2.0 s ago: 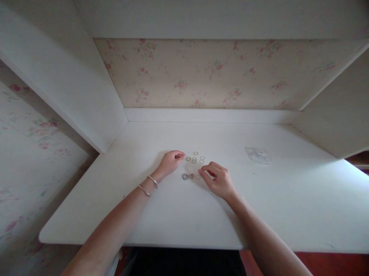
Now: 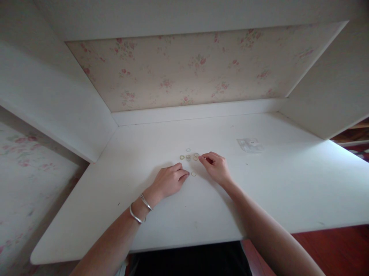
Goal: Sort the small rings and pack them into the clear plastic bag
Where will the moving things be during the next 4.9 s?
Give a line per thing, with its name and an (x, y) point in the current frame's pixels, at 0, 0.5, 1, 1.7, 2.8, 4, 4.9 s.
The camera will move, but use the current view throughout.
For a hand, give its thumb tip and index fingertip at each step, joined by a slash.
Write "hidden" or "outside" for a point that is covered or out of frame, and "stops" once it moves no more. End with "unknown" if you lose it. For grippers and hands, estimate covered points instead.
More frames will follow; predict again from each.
pale yellow ring: (195, 158) (196, 159) (195, 166) (192, 174) (193, 173) (193, 173) hidden
pale yellow ring: (188, 156) (188, 156) (188, 156) (188, 156) (190, 160) (198, 162) (191, 173)
left hand: (187, 175)/(188, 177) (175, 162)/(177, 164) (175, 162)/(176, 163) (174, 163)/(176, 164) (181, 160)/(182, 160) (177, 157)/(179, 158) (175, 158)/(178, 158)
right hand: (201, 157)/(200, 160) (198, 163)/(196, 163) (196, 167)/(196, 170) (195, 174)/(192, 178) (194, 161)/(192, 163) (200, 163)/(198, 165) (195, 173)/(193, 176)

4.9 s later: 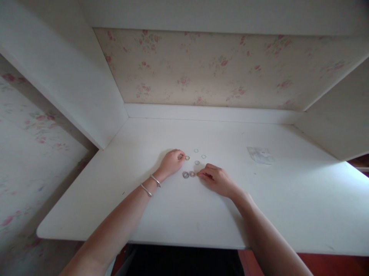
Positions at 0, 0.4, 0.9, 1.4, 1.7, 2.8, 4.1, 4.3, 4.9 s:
pale green ring: hidden hidden hidden hidden hidden hidden (185, 158) (185, 159) (197, 160)
yellow ring: (187, 158) (188, 158) (187, 158) (188, 158) (187, 158) (201, 175) stops
left hand: (183, 156)/(186, 157) (186, 160)/(189, 158) (186, 158)/(187, 161) (188, 160)/(188, 160) (186, 157)/(187, 159) (203, 173)/(202, 176) (180, 153)/(181, 154) stops
right hand: (202, 175)/(200, 177) (204, 171)/(202, 173) (204, 170)/(201, 173) (204, 170)/(202, 172) (204, 170)/(201, 172) (211, 163)/(208, 164) (189, 161)/(186, 162) (188, 159)/(186, 162) (200, 160)/(196, 161)

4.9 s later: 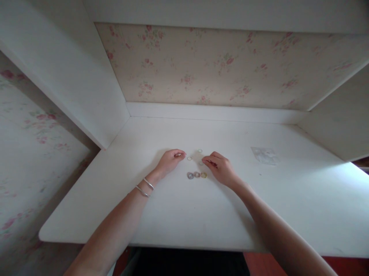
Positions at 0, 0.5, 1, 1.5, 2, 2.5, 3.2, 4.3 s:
pale green ring: (208, 156) (208, 156) (208, 156) (210, 158) (214, 162) (214, 164) (211, 175) hidden
pale green ring: (202, 160) (210, 174) (210, 175) (210, 175) (210, 175) (210, 175) (210, 175) hidden
right hand: (205, 161)/(201, 162) (217, 177)/(211, 176) (220, 167)/(216, 168) (214, 161)/(211, 161) (215, 163)/(214, 164) (217, 165)/(214, 167) (215, 175)/(212, 177) (203, 153)/(201, 154)

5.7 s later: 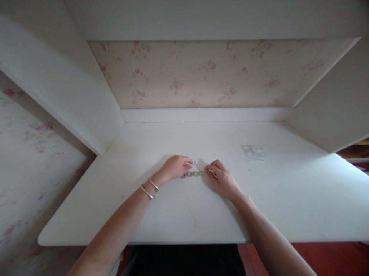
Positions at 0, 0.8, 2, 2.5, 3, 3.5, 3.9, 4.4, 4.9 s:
clear plastic compartment box: (254, 152) (254, 152) (254, 152) (254, 152) (254, 152) (254, 152) (254, 152) (252, 152) (202, 145)
blue ring: (194, 163) (183, 174) hidden hidden hidden hidden hidden hidden hidden
pale yellow ring: (182, 159) (182, 159) (185, 156) (195, 173) stops
left hand: (192, 165)/(194, 165) (182, 172)/(184, 174) (176, 167)/(177, 169) (176, 168)/(178, 169) (176, 168)/(179, 170) (176, 169)/(178, 171) (177, 169)/(179, 170) (176, 166)/(177, 167) (190, 162)/(187, 148)
right hand: (209, 171)/(205, 171) (207, 172)/(202, 172) (189, 156)/(189, 159) (200, 172)/(199, 176) (196, 176)/(196, 178) (199, 174)/(198, 173) (243, 150)/(248, 145) (245, 152)/(256, 145) (202, 147)/(208, 143)

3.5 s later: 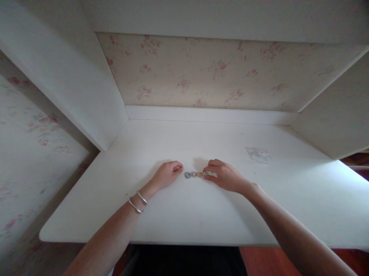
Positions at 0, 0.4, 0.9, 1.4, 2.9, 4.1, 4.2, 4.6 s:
clear plastic compartment box: (258, 156) (258, 156) (258, 155) (210, 146) (194, 154) (195, 158) stops
clear plastic lid: hidden hidden hidden (210, 143) (214, 148) (223, 156) stops
left hand: (182, 169)/(184, 170) (183, 168)/(184, 170) (182, 166)/(183, 166) (196, 162)/(193, 148) (199, 164)/(192, 147) (194, 167)/(191, 153) (193, 167)/(191, 154) (192, 169)/(190, 158)
right hand: (206, 175)/(204, 173) (249, 152)/(254, 148) (251, 155)/(261, 148) (209, 148)/(215, 144) (217, 148)/(211, 151) (232, 156)/(230, 157) (231, 155)/(230, 155) (205, 161)/(202, 163)

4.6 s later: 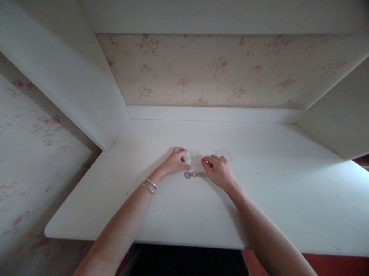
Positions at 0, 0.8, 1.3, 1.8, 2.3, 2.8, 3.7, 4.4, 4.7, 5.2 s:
left hand: (192, 169)/(190, 158) (189, 179)/(190, 175) (188, 176)/(190, 177) (184, 157)/(184, 157) (189, 152)/(190, 153) (184, 162)/(185, 164) (186, 179)/(188, 178) (186, 170)/(187, 170) (184, 156)/(185, 156) (189, 154)/(191, 153)
right hand: (205, 160)/(202, 162) (202, 163)/(199, 166) (200, 164)/(198, 168) (191, 176)/(188, 176) (191, 177)/(189, 180) (192, 171)/(188, 173) (198, 152)/(195, 153) (202, 156)/(199, 157) (191, 177)/(189, 177) (190, 178)/(190, 181)

